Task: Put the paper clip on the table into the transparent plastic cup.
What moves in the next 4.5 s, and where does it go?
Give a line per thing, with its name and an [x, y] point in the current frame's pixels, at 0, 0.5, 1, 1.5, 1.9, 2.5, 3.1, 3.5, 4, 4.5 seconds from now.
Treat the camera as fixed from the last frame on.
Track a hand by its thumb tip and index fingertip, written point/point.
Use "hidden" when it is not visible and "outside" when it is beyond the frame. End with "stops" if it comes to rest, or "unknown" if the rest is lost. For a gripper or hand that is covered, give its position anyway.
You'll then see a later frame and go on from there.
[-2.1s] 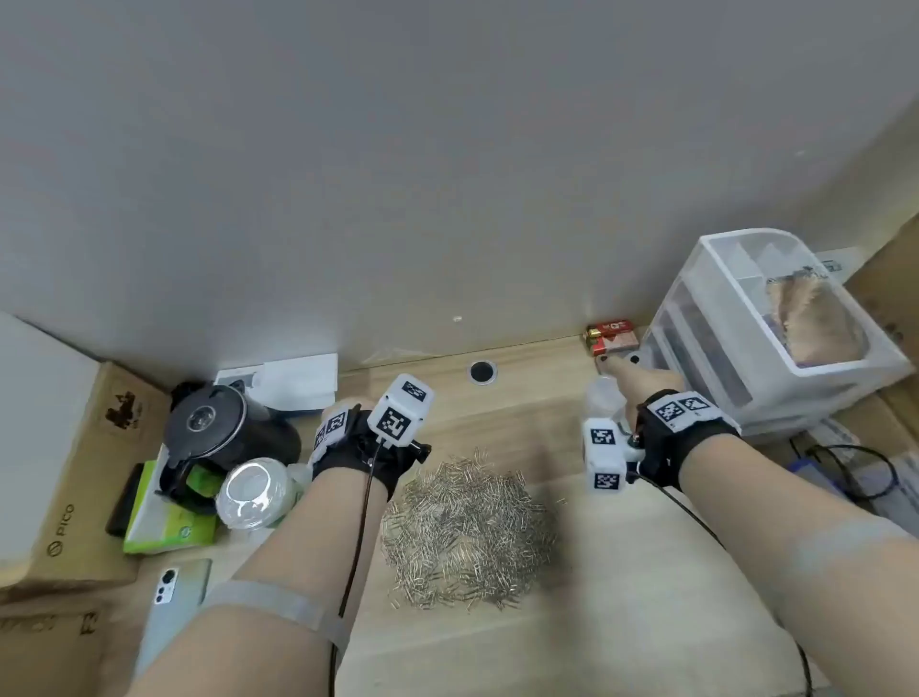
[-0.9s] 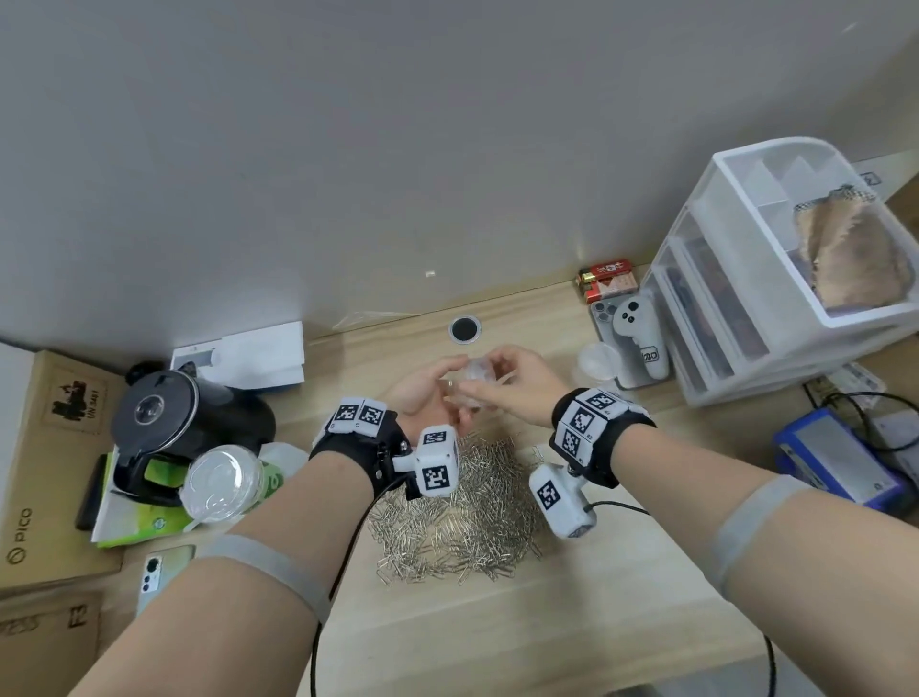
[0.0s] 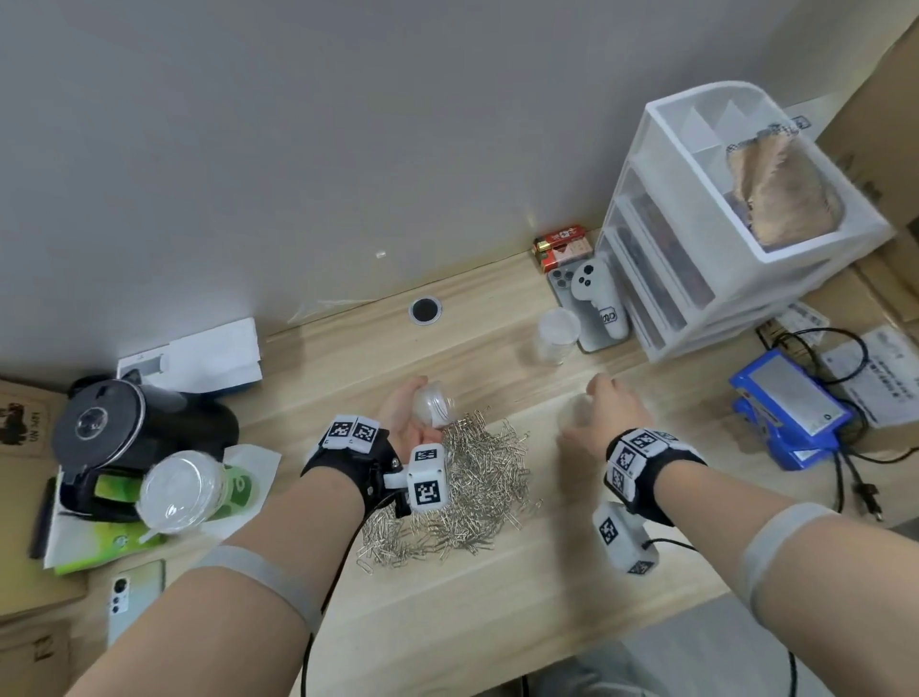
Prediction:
transparent plastic cup: [431, 407] [397, 427] [353, 465] [354, 478] [348, 480] [368, 485] [384, 479] [382, 488] [372, 494] [368, 487]
round clear plastic lid: [537, 395] [582, 416] stops
pile of silver paper clips: [459, 489] [459, 489] [426, 481] [414, 482] [410, 482] [415, 481] stops
left hand: [432, 383]/[442, 408] [395, 405]/[414, 430] [347, 441]/[370, 468] [354, 459]/[374, 491] [352, 462]/[366, 491] [364, 467]/[378, 499] [386, 467]/[398, 474] [381, 477]/[392, 484] [385, 471]/[385, 489] [371, 468]/[387, 482]
right hand: [572, 414]/[590, 396] [526, 461]/[521, 402] [469, 489]/[455, 429] [427, 517]/[424, 442] [415, 524]/[416, 433] [435, 482]/[419, 466] [408, 470]/[397, 457] [391, 487]/[381, 471] [382, 501]/[369, 483] [386, 467]/[367, 455]

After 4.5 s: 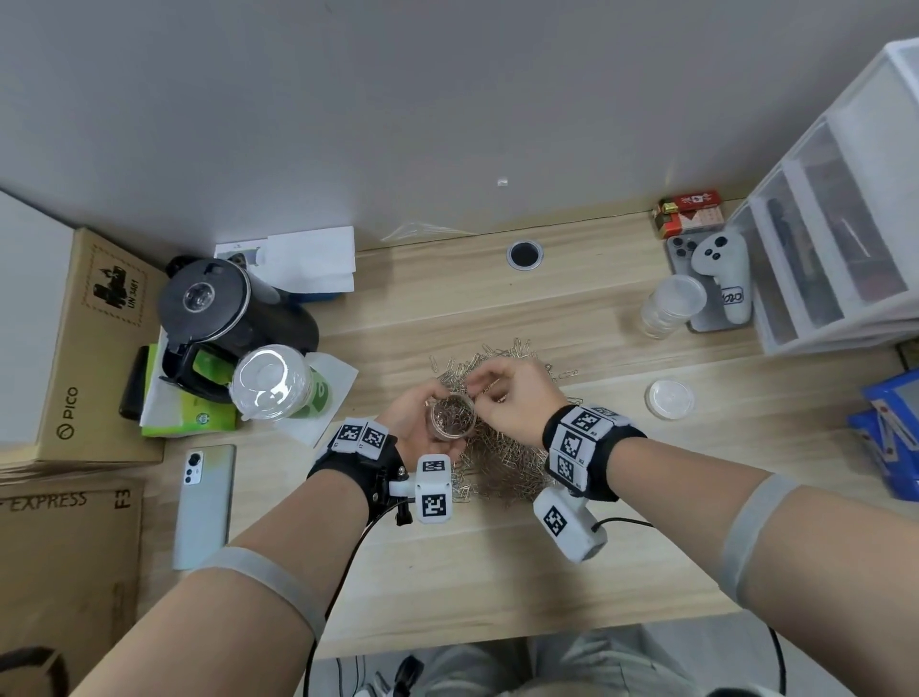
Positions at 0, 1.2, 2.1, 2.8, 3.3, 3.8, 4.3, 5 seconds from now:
transparent plastic cup: [451, 418] [420, 422] [449, 415] [449, 419] [455, 419] [454, 421] [461, 425] [465, 415]
pile of silver paper clips: [500, 431] [478, 426] [500, 427] stops
left hand: [458, 400]/[468, 418] [409, 391]/[429, 417] [455, 390]/[457, 406] [449, 395]/[463, 410] [453, 391]/[472, 410] [467, 386]/[478, 409] [471, 403]/[477, 411] [472, 387]/[489, 403]
right hand: [479, 402]/[462, 385] [461, 444]/[462, 392] [467, 398]/[459, 392] [470, 414]/[447, 388] [472, 407]/[454, 391] [471, 418]/[456, 400] [484, 414]/[468, 404] [484, 408]/[470, 401]

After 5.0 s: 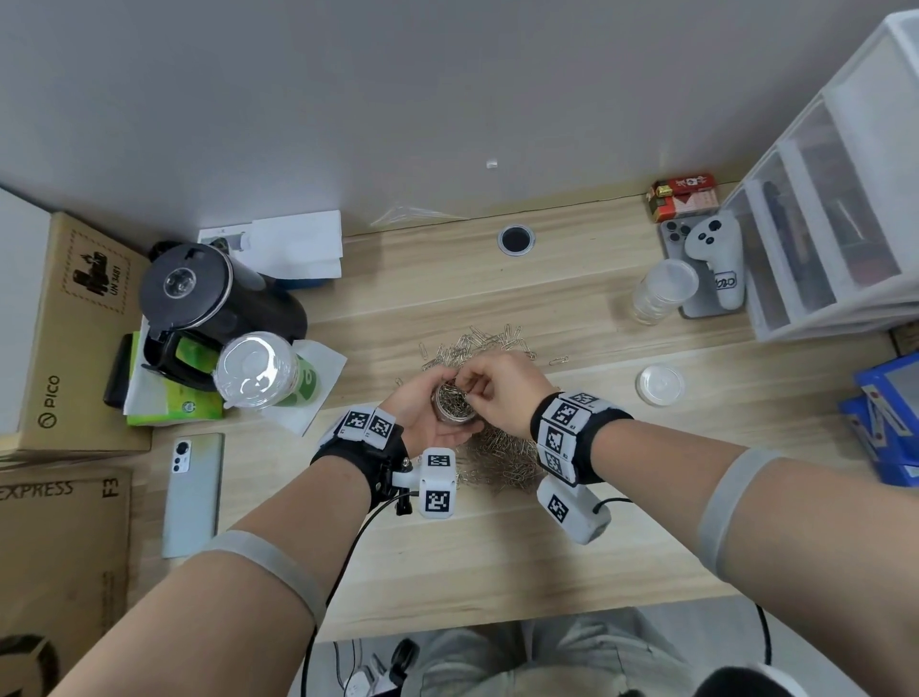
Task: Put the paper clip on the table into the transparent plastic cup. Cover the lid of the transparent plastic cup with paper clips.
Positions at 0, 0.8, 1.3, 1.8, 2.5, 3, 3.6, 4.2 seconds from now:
transparent plastic cup: [454, 402] [457, 403] [461, 400] [513, 386] [561, 369] [542, 373] [532, 383] [535, 391]
round clear plastic lid: [661, 384] [661, 384] [661, 384] [661, 384] [603, 354] [543, 371] [534, 379] [541, 384]
left hand: [461, 374]/[478, 390] [475, 394]/[461, 385] [462, 370]/[482, 388] [530, 388]/[526, 389] [548, 341]/[570, 375] [537, 349]/[555, 367] [511, 367]/[529, 379] [523, 379]/[539, 395]
right hand: [472, 395]/[458, 388] [489, 397]/[470, 388] [474, 393]/[459, 388] [579, 370]/[582, 353] [590, 378]/[596, 330] [535, 397]/[526, 341] [523, 408]/[519, 353] [521, 393]/[552, 403]

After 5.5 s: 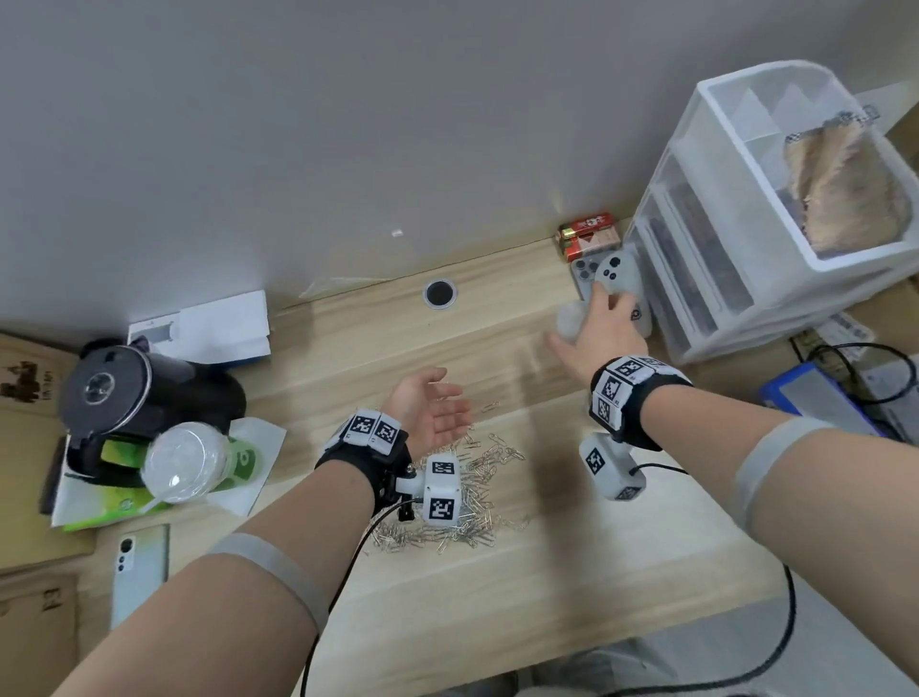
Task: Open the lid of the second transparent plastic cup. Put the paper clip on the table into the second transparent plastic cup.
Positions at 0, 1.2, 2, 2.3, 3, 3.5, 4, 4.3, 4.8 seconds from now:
transparent plastic cup: [573, 320] [477, 411] [478, 418] [466, 422] [403, 461] [366, 467] [353, 477] [346, 469] [344, 483]
round clear plastic lid: [573, 316] [482, 405] [599, 397] [596, 399] [606, 402] stops
pile of silver paper clips: [448, 492] [448, 492] [448, 492] [448, 492] [448, 492] [411, 469] [395, 467] [403, 459] [380, 468]
left hand: [448, 376]/[463, 395] [474, 393]/[487, 415] [471, 401]/[485, 429] [458, 402]/[473, 433] [387, 437]/[404, 456] [341, 448]/[372, 468] [334, 455]/[359, 479] [324, 452]/[353, 472] [325, 465]/[347, 478]
right hand: [550, 334]/[595, 290] [465, 440]/[470, 388] [589, 415]/[611, 377] [579, 422]/[619, 384] [496, 511]/[504, 509] [450, 533]/[458, 548] [418, 473]/[417, 477] [434, 513]/[460, 419] [386, 524]/[395, 431]

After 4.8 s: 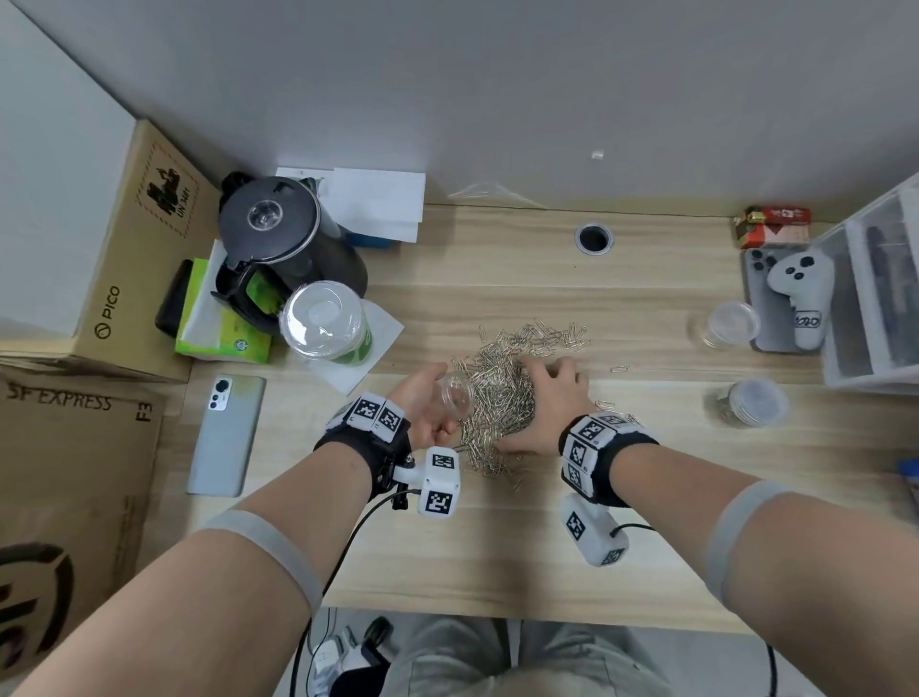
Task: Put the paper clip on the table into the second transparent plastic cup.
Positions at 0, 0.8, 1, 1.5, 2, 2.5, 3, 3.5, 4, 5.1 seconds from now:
transparent plastic cup: [452, 395] [494, 399] [489, 390] [511, 395] [506, 400] [491, 396] [450, 403] [446, 405] [453, 411] [461, 413]
pile of silver paper clips: [505, 391] [525, 391] [527, 388] [540, 392] [540, 392] [540, 392] [504, 402] [501, 409] [505, 424] [519, 429]
left hand: [447, 371]/[457, 391] [490, 375]/[507, 405] [481, 365]/[492, 395] [502, 364]/[519, 389] [505, 363]/[525, 386] [518, 376]/[510, 378] [476, 385]/[471, 384] [469, 385]/[463, 385] [474, 392]/[465, 392] [483, 384]/[470, 399]
right hand: [498, 446]/[521, 361] [530, 410]/[506, 378] [538, 396]/[517, 384] [519, 386]/[514, 378] [524, 399]/[506, 387] [558, 351]/[552, 330] [505, 416]/[504, 346] [516, 464]/[481, 366] [531, 482]/[491, 390] [522, 432]/[502, 419]

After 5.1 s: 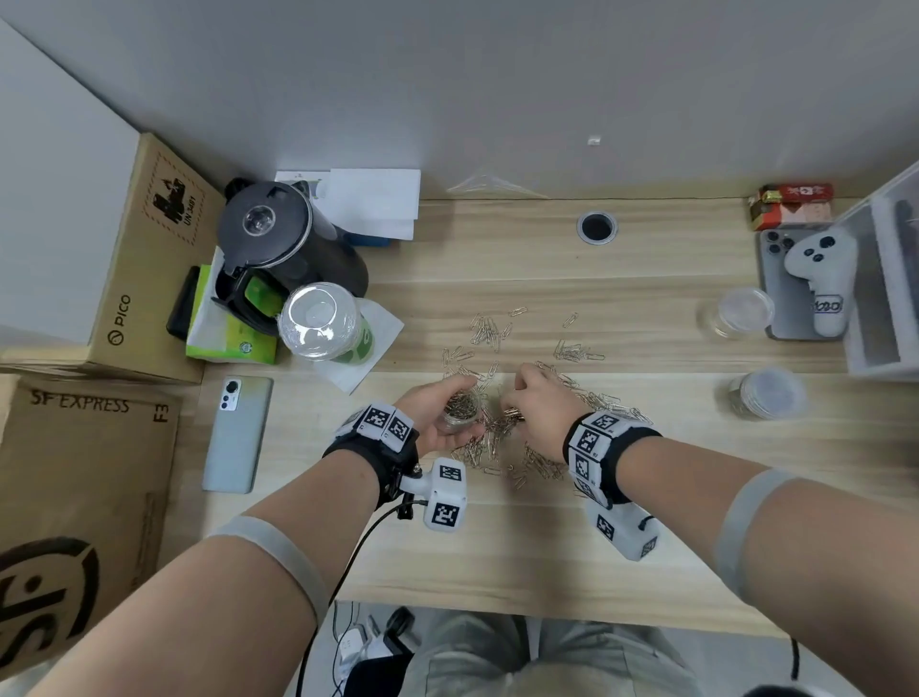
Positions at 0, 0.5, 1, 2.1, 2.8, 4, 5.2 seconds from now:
transparent plastic cup: [461, 410] [475, 396] [490, 407] [486, 409] [477, 404] [503, 399] [510, 398]
pile of silver paper clips: [514, 425] [539, 442] [539, 442] [538, 416] [532, 423] [550, 435] [550, 435]
left hand: [481, 381]/[471, 395] [469, 354]/[493, 390] [493, 364]/[510, 381] [514, 383]/[507, 389] [488, 362]/[492, 388] [520, 351]/[533, 387] [531, 365]/[540, 374]
right hand: [522, 428]/[502, 415] [537, 392]/[523, 384] [499, 402]/[483, 381] [552, 468]/[544, 380] [557, 409]/[543, 413] [542, 402]/[518, 383] [519, 433]/[515, 363]

